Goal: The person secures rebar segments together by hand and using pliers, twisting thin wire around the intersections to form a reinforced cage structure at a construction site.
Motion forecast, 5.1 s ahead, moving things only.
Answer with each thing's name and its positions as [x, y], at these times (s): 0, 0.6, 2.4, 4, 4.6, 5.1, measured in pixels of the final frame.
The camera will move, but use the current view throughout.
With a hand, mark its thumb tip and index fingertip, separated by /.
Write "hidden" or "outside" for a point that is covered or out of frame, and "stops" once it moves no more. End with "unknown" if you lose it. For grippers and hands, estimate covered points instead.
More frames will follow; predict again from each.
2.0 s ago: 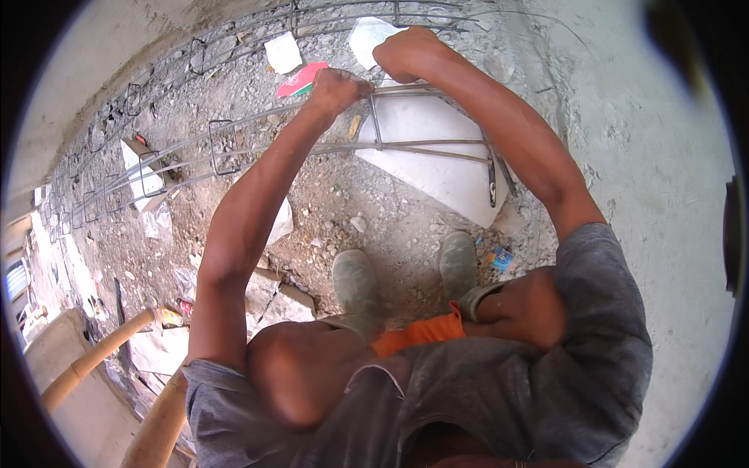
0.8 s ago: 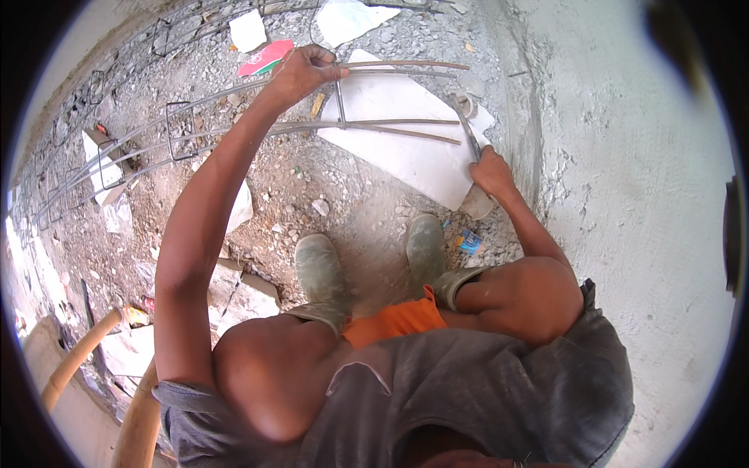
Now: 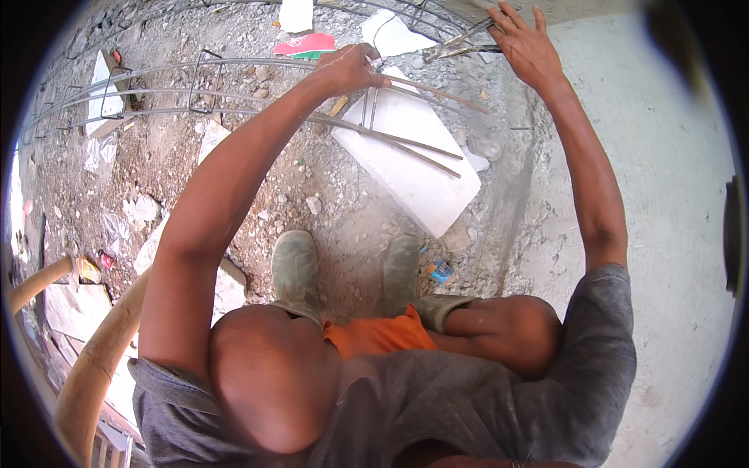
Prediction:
metal pliers: [460, 43] [408, 43] [473, 61] hidden [473, 41] [456, 21]
left hand: [388, 85]/[371, 57] [389, 87]/[375, 61] [435, 71]/[431, 25] [453, 43]/[451, 16] [458, 45]/[450, 21] [481, 37]/[478, 31]
right hand: [502, 33]/[500, 24] [453, 27]/[442, 17] [467, 70]/[470, 78] [466, 25]/[455, 7] [489, 59]/[477, 33] [440, 16]/[430, 4]

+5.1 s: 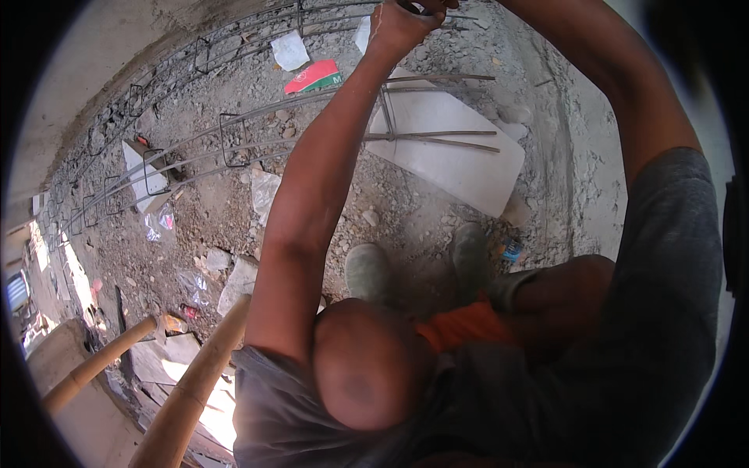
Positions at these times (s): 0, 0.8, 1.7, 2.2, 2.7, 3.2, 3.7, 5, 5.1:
metal pliers: [417, 7] hidden [434, 21] [427, 23] [437, 20] [417, 20] [420, 20] [310, 54] [320, 48]
left hand: [452, 9]/[449, 4] [405, 5]/[398, 12] [446, 32]/[427, 24] [440, 35]/[422, 26] [434, 37]/[416, 20] [433, 24]/[424, 26] [442, 25]/[431, 25] [306, 34]/[314, 39] [317, 23]/[322, 30]
right hand: [408, 5]/outside outside [467, 21]/[464, 22] [453, 28]/[450, 22] [457, 38]/[470, 30] [457, 24]/[459, 18] [430, 15]/[425, 14] [415, 104]/[416, 104] [415, 165]/[402, 154]

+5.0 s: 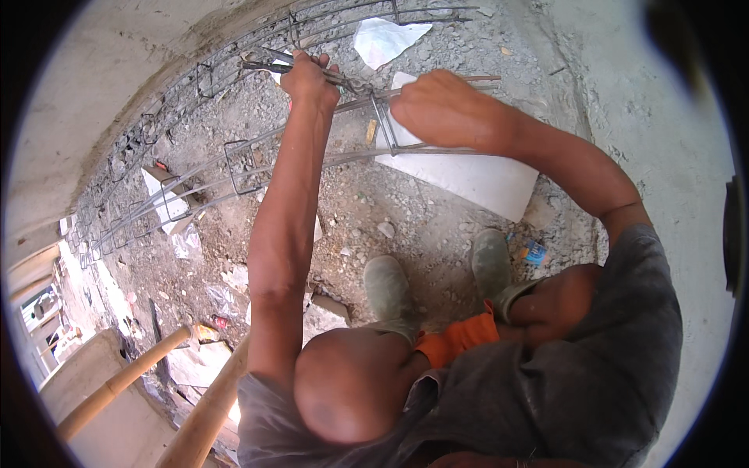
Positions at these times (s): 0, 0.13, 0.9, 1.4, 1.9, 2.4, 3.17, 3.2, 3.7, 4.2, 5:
metal pliers: [307, 70] [316, 62] [355, 44] [379, 66] [383, 18] [373, 71] [375, 63] [375, 67] [371, 70] [368, 72] outside
left hand: [298, 51]/[308, 54] [307, 38]/[314, 43] [365, 14]/[379, 15] [410, 21]/[397, 31] [392, 19]/[378, 30] [409, 24]/[401, 36] [416, 24]/[408, 20] [409, 23]/[399, 20] [396, 14]/[390, 25] [380, 19]/[376, 23] outside
right hand: [415, 115]/[417, 114] [421, 181]/[408, 169] outside [401, 4]/outside outside outside outside outside outside outside [396, 13]/[378, 13]

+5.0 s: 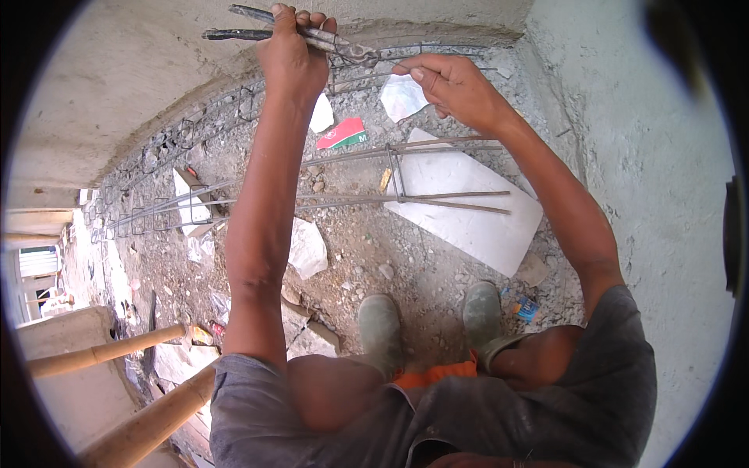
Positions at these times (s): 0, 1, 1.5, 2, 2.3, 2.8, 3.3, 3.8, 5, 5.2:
metal pliers: [309, 36] [330, 71] [335, 72] [343, 93] [428, 81] [440, 83] [379, 106] stops
thin tie wire: [394, 66] [402, 109] [387, 140] [452, 90] [519, 149] [638, 151] [629, 174] hidden hidden hidden
long rebar cage with square stirrups: [234, 194] [234, 194] [234, 194] [234, 194] [234, 194] [234, 194] [234, 194] [234, 194] [259, 199] [258, 197]
left hand: [285, 5]/[302, 11] [313, 24]/[317, 36] [302, 44]/[299, 53] [314, 76]/[291, 75] [386, 75]/[376, 76] [413, 77]/[394, 69] [427, 62]/[408, 41] [309, 37]/[320, 36] [361, 191]/[351, 188] [363, 187]/[352, 184]
right hand: [412, 76]/[399, 74] [429, 114]/[411, 117] [429, 141]/[423, 133] [480, 103]/[463, 98] [546, 152]/[533, 147] [560, 103]/[548, 99] [536, 103]/[519, 96] [458, 161]/[433, 141] [511, 198]/[502, 191] [516, 192]/[508, 186]

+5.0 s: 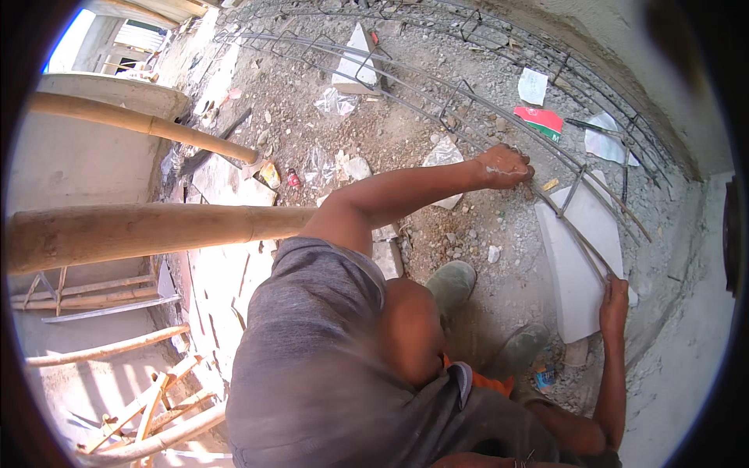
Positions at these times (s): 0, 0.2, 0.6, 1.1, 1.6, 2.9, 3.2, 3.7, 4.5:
thin tie wire: hidden hidden hidden [640, 280] [649, 296] [656, 287] [583, 271] [534, 275] [546, 241]
long rebar cage with square stirrups: [456, 108] [459, 106] [453, 108] [478, 114] [493, 118] [509, 128] [478, 112] [471, 113] [469, 113]
left hand: [533, 178]/[523, 168] [539, 177]/[527, 166] [537, 172]/[522, 160] [533, 178]/[516, 160] [554, 210]/[546, 197] [551, 207]/[543, 201] [559, 206]/[553, 198] [558, 193]/[551, 191] [558, 197]/[552, 196]
right hand: [612, 287]/[611, 276] [621, 288]/[619, 278] [640, 260]/[637, 254] [639, 248]/[635, 249] [633, 276]/[630, 269] [651, 278]/[657, 268] [572, 272]/[563, 260] [531, 230]/[527, 226] [535, 254]/[526, 249]

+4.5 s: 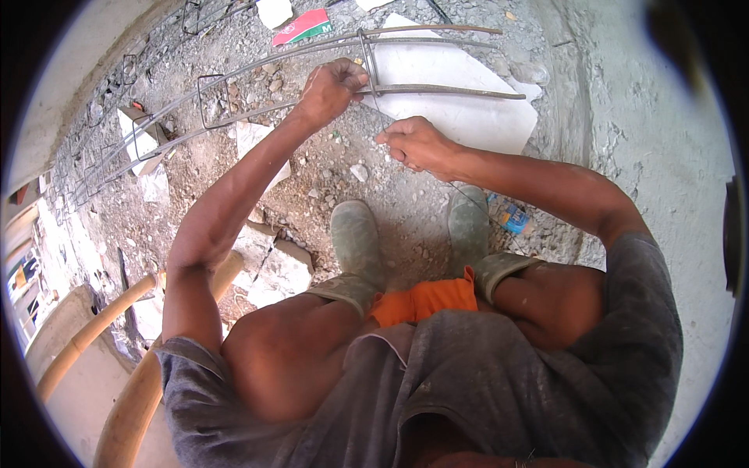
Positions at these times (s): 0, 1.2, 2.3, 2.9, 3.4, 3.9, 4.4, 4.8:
thin tie wire: [391, 121] [392, 86] [379, 113] [386, 74] [391, 89] [394, 88] [392, 90] [368, 105]
left hand: [365, 74]/[362, 79] [380, 88]/[364, 85] [374, 94]/[369, 85] [381, 99]/[381, 81] [379, 94]/[361, 66] [382, 95]/[363, 68] [380, 94]/[362, 69] [375, 93]/[364, 71]
right hand: [389, 142]/[380, 144] [397, 94]/[420, 90] [389, 138]/[387, 139] [394, 75]/[400, 64] [416, 99]/[419, 100] [413, 100]/[417, 96] [416, 107]/[421, 106] [365, 131]/[378, 134]

